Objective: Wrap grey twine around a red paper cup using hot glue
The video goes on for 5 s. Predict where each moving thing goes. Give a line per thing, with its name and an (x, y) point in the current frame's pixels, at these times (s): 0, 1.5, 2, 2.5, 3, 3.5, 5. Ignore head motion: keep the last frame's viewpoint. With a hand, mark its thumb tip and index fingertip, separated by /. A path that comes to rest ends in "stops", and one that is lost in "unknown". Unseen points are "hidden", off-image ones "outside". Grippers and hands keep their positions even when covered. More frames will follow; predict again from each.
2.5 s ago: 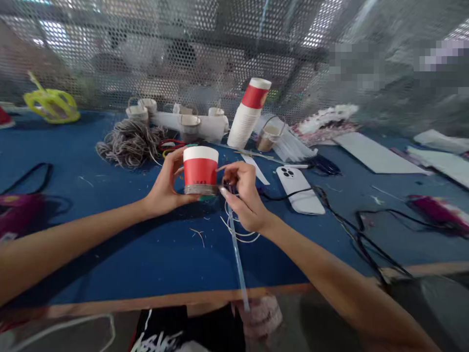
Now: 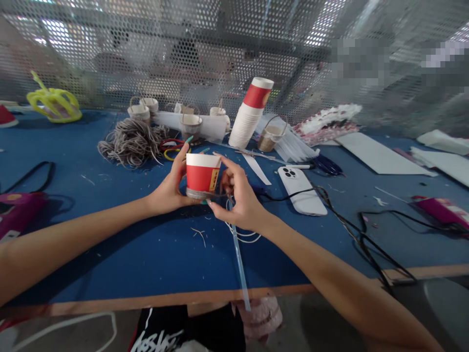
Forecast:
red paper cup wrapped with grey twine: (202, 176) (195, 159) stops
blue hot glue gun: hidden (239, 181) (239, 181) (239, 181) (239, 181) (239, 181) (257, 161)
left hand: (206, 204)/(193, 144) (199, 183)/(185, 153) (201, 181)/(186, 154) (200, 182)/(185, 154) (199, 183)/(183, 156) (198, 183)/(183, 156) (197, 182)/(180, 146)

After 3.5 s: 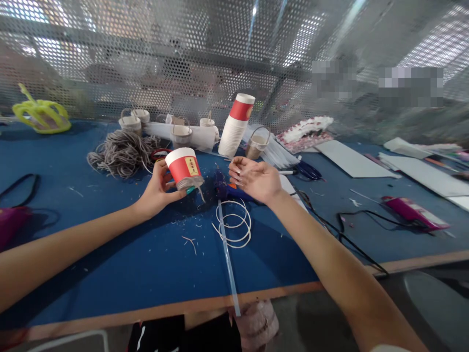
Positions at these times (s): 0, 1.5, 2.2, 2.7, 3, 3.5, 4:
blue hot glue gun: (229, 189) (241, 170) (233, 181) stops
left hand: (188, 191)/(174, 165) (188, 190)/(171, 156) (188, 193)/(177, 157) stops
right hand: (240, 171)/(233, 165) (228, 181)/(235, 191) (221, 195)/(223, 194) (221, 196)/(223, 194) (222, 195)/(225, 195) (223, 194)/(228, 195) (225, 194)/(229, 196)

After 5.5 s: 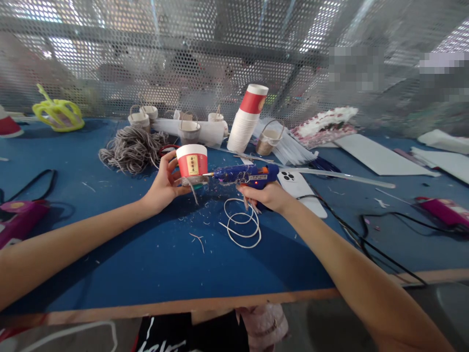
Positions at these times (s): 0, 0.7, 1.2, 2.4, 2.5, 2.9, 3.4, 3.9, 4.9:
red paper cup wrapped with grey twine: (192, 163) (192, 163) (191, 163) (192, 165) (194, 166) (194, 168) (205, 181) (207, 189) (206, 188)
blue hot glue gun: (246, 174) (248, 174) (248, 173) (228, 176) (228, 176) (228, 176) (228, 176) hidden hidden
left hand: (195, 190)/(180, 154) (194, 189)/(179, 154) (192, 189)/(178, 154) (197, 188)/(178, 156) (197, 189)/(178, 156) (199, 191)/(181, 157) (200, 201)/(199, 162) (195, 208)/(205, 170) (191, 209)/(203, 168)
right hand: (234, 190)/(245, 197) (235, 189)/(244, 196) (237, 188)/(244, 194) (207, 196)/(209, 191) (207, 194)/(205, 197) (216, 184)/(229, 202) (231, 181)/(234, 198) (227, 196)/(241, 212) (228, 197)/(241, 212)

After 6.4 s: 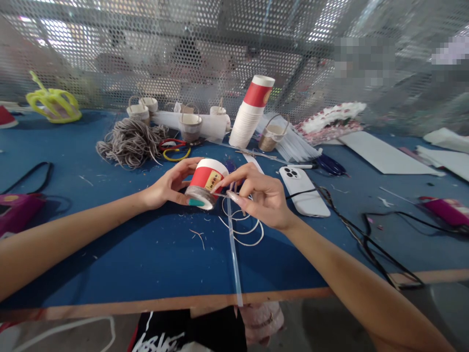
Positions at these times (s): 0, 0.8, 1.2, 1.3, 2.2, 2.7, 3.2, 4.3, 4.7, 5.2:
red paper cup wrapped with grey twine: (207, 183) (206, 182) (206, 182) (206, 182) (206, 182) (205, 181) (205, 181) (204, 174) stops
left hand: (191, 204)/(204, 162) (190, 203)/(202, 161) (191, 202)/(202, 160) (190, 201)/(202, 160) (190, 202)/(202, 160) (190, 201)/(202, 160) (189, 201)/(201, 159) (195, 199)/(196, 155) stops
right hand: (232, 196)/(244, 210) (235, 196)/(244, 206) (230, 198)/(245, 202) (226, 202)/(244, 201) (224, 203)/(220, 190) (223, 204)/(223, 189) (222, 205)/(223, 195) (228, 197)/(217, 183) (228, 198)/(217, 187) (224, 198)/(211, 185)

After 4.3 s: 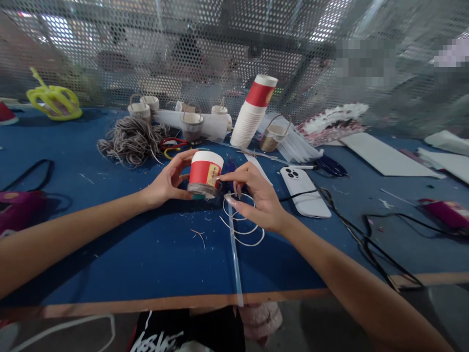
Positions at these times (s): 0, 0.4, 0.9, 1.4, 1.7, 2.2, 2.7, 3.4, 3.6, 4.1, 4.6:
red paper cup wrapped with grey twine: (205, 173) (205, 173) (204, 173) (204, 172) (198, 161) (202, 166) (202, 167) (201, 165) (194, 157) (188, 159) (192, 161)
left hand: (196, 199)/(197, 154) (196, 199)/(197, 154) (197, 198)/(196, 154) (197, 197)/(193, 155) (197, 190)/(185, 150) (197, 194)/(191, 157) (195, 196)/(191, 156) (197, 192)/(190, 151) (195, 185)/(176, 136) (195, 181)/(172, 151) (198, 182)/(176, 152)
right hand: (230, 197)/(219, 183) (229, 198)/(218, 187) (226, 198)/(212, 185) (230, 189)/(227, 182) (247, 161)/(263, 167) (247, 175)/(253, 170) (247, 187)/(246, 169) (240, 179)/(246, 172) (240, 181)/(246, 173) (251, 173)/(254, 162) (248, 174)/(251, 164)

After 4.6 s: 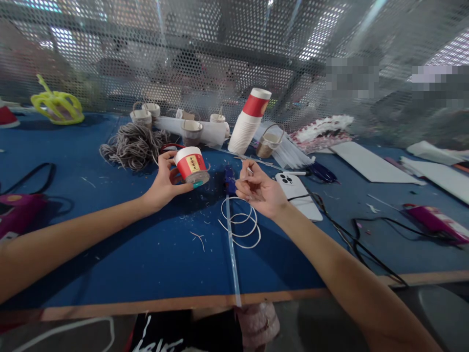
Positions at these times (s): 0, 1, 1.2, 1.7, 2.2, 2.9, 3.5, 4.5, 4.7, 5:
red paper cup wrapped with grey twine: (192, 166) (193, 168) (193, 169) (194, 167) (194, 169) (190, 168) (193, 168) (200, 169) stops
blue hot glue gun: (230, 182) (230, 182) (230, 182) (230, 182) (230, 182) (239, 185) (247, 170) (253, 174) (249, 176) (247, 178)
left hand: (198, 186)/(177, 157) (196, 188)/(178, 157) (197, 186)/(179, 157) (196, 186)/(184, 148) (195, 186)/(184, 150) (195, 188)/(178, 156) (196, 190)/(182, 149) (198, 192)/(189, 159) stops
right hand: (245, 180)/(248, 170) (245, 170)/(256, 157) (245, 164)/(249, 159) (248, 165)/(243, 164) (245, 167)/(239, 159) (243, 197)/(236, 177) (245, 179)/(244, 173) (235, 187)/(250, 201) (233, 189)/(241, 199) (233, 190)/(234, 196)

